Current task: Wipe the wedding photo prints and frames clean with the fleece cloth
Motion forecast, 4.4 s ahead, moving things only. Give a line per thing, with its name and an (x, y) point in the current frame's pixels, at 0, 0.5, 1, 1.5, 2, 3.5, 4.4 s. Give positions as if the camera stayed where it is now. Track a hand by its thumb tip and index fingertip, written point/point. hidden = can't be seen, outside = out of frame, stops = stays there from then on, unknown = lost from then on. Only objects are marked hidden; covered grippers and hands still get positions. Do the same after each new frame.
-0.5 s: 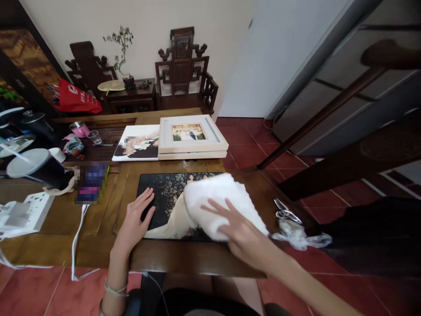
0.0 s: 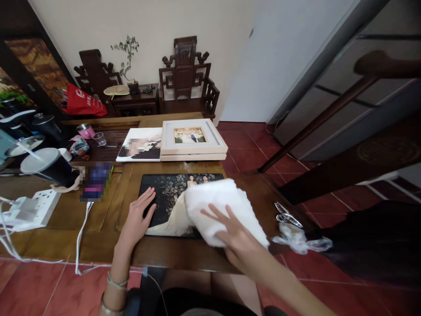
white fleece cloth: (222, 212) (212, 180) (220, 236) (200, 179) (198, 222) (180, 226) (189, 177)
left hand: (155, 205)/(159, 194) (154, 206)/(158, 194) (154, 206)/(159, 194) (154, 207)/(158, 195) (154, 206)/(158, 194) (145, 208)/(149, 189) (154, 207)/(158, 196)
right hand: (235, 247)/(215, 247) (216, 198)/(199, 193) (231, 278)/(212, 276) (188, 194)/(181, 190) (199, 258)/(181, 253) (186, 267)/(174, 268) (179, 186)/(178, 187)

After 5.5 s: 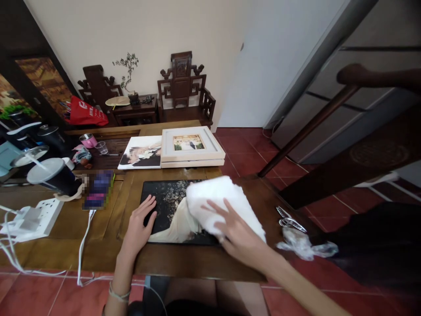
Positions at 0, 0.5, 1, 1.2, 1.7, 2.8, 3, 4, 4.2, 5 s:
white fleece cloth: (222, 207) (218, 195) (231, 238) (226, 210) (234, 224) (224, 213) (216, 183) (214, 190) (225, 235) (205, 240)
right hand: (223, 235)/(213, 238) (217, 214)/(210, 216) (240, 280)/(230, 282) (228, 236)/(221, 238) (236, 253)/(229, 257) (224, 236)/(219, 241) (206, 193)/(210, 200) (204, 206)/(198, 205) (227, 273)/(210, 268) (195, 279)/(183, 271)

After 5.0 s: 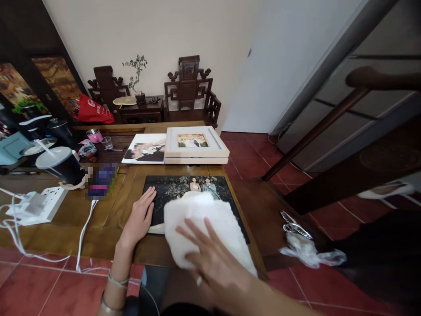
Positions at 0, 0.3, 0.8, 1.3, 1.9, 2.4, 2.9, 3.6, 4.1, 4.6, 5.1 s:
white fleece cloth: (205, 232) (197, 195) (191, 227) (203, 187) (210, 207) (168, 180) (225, 186) (217, 180) (231, 238) (222, 194) (216, 192)
right hand: (194, 269)/(182, 261) (183, 214)/(176, 210) (172, 261)/(166, 252) (182, 197)/(180, 192) (203, 234)/(202, 237) (146, 188)/(146, 190) (216, 207)/(211, 209) (204, 190)/(202, 193) (223, 273)/(217, 273) (208, 212)/(203, 212) (206, 209)/(200, 210)

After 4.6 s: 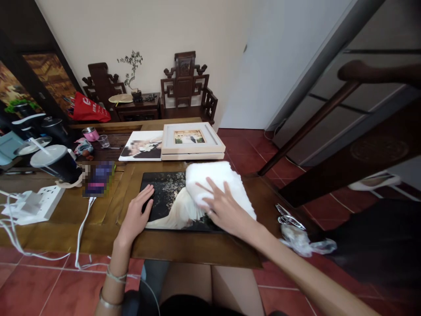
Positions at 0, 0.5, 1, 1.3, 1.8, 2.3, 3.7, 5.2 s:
white fleece cloth: (218, 189) (212, 186) (210, 220) (196, 197) (192, 208) (188, 180) (181, 216) (216, 213)
right hand: (205, 206)/(199, 206) (202, 203)/(197, 205) (195, 247)/(187, 246) (186, 221)/(179, 221) (177, 236)/(170, 231) (173, 190)/(170, 189) (177, 248)/(170, 250) (209, 245)/(207, 251)

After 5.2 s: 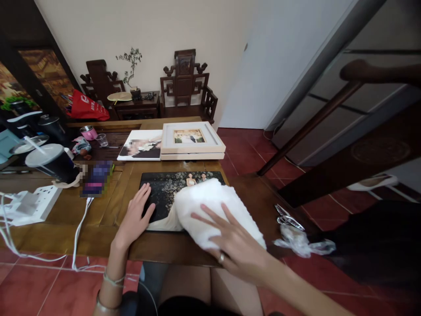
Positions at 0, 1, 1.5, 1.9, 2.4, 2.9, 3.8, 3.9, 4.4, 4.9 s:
white fleece cloth: (216, 215) (218, 194) (229, 228) (216, 180) (234, 243) (211, 184) (189, 211) (191, 229) (181, 184) (193, 197)
right hand: (208, 248)/(207, 253) (204, 211)/(203, 213) (218, 259)/(222, 267) (206, 193)/(207, 198) (229, 284)/(237, 291) (189, 196)/(189, 195) (165, 237)/(164, 234) (168, 263)/(168, 261) (159, 197)/(159, 193) (181, 216)/(175, 217)

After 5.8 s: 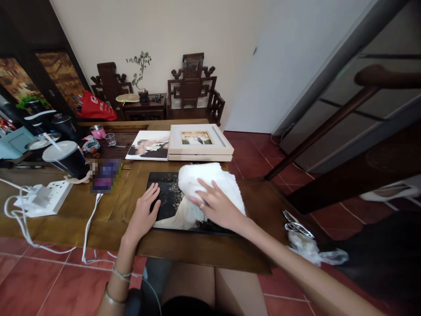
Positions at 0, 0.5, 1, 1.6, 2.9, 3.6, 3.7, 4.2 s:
white fleece cloth: (210, 188) (178, 175) (223, 208) (223, 182) (224, 199) (224, 172) (223, 175) (232, 207)
right hand: (192, 197)/(191, 201) (162, 181)/(159, 184) (217, 234)/(222, 241) (211, 195)/(215, 201) (218, 222)/(217, 228) (235, 190)/(216, 192) (229, 194)/(211, 194) (245, 240)/(223, 241)

